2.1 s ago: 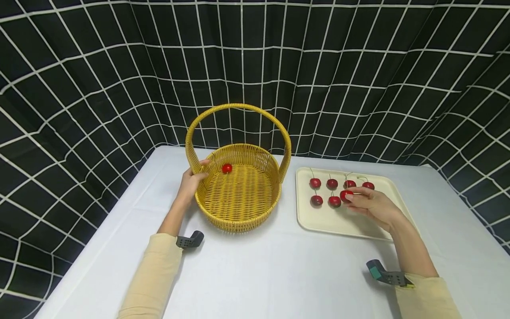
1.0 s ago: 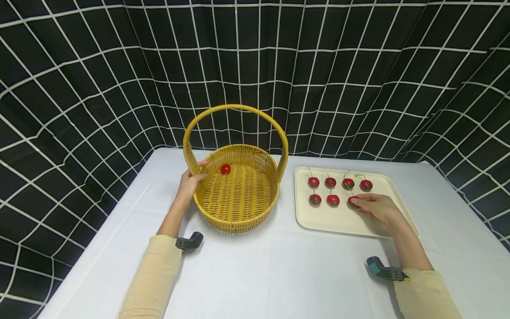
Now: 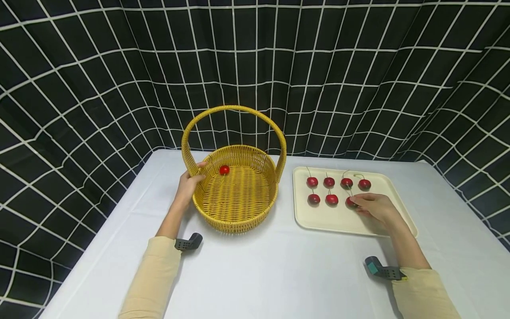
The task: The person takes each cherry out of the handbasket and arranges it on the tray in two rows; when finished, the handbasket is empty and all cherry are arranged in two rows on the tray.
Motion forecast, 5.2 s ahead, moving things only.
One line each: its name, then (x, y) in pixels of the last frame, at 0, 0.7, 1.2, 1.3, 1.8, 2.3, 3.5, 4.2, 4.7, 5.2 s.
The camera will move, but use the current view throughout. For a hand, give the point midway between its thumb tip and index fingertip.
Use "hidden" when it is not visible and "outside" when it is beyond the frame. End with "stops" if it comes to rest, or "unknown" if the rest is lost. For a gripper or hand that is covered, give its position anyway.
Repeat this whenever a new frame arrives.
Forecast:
right hand: (358, 200) (360, 199) (363, 197) (363, 197) (363, 196) (363, 197) (376, 185) (362, 174) (328, 175) (293, 175)

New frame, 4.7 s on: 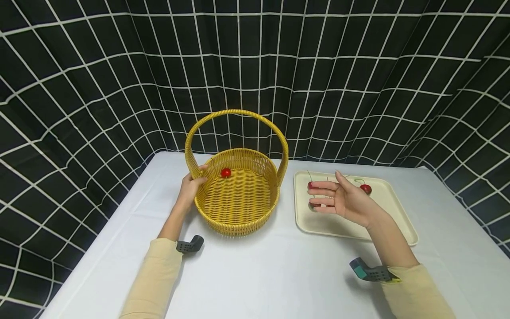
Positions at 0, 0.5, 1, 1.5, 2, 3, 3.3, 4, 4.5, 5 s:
right hand: (329, 179) (295, 178) (270, 168) (258, 162) (253, 159) (237, 157) (233, 152) (239, 149) (241, 157) (231, 162)

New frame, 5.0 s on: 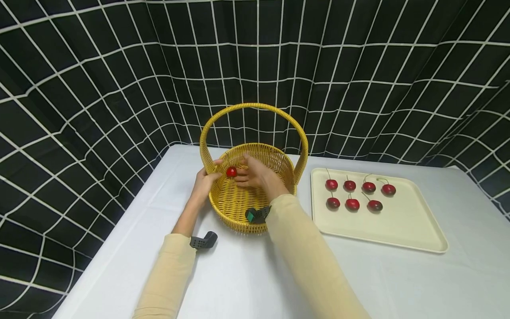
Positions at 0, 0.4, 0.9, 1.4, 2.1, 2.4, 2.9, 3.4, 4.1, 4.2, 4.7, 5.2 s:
red cherry with stem: (231, 172) (226, 177) (225, 180) (224, 188) (222, 192) (223, 191) (235, 183) (239, 175) (247, 173) (248, 175) (263, 181) (281, 194)
right hand: (246, 158) (235, 166) (227, 176) (229, 185) (224, 190) (225, 189) (236, 181) (240, 172) (250, 169) (251, 171) (267, 180) (283, 193)

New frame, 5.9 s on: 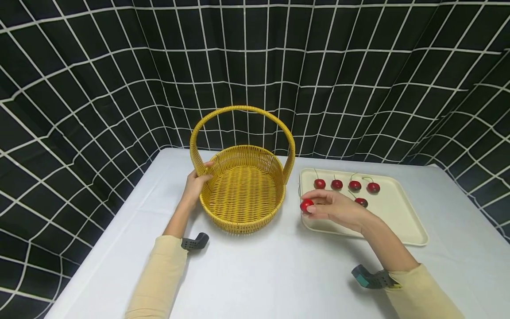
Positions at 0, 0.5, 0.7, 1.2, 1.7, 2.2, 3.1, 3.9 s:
red cherry with stem: (307, 206) (334, 208) (350, 201) (375, 201) (379, 209) stops
right hand: (310, 205) (339, 205) (355, 199) (381, 200) (381, 208) (383, 209) (389, 206) unknown

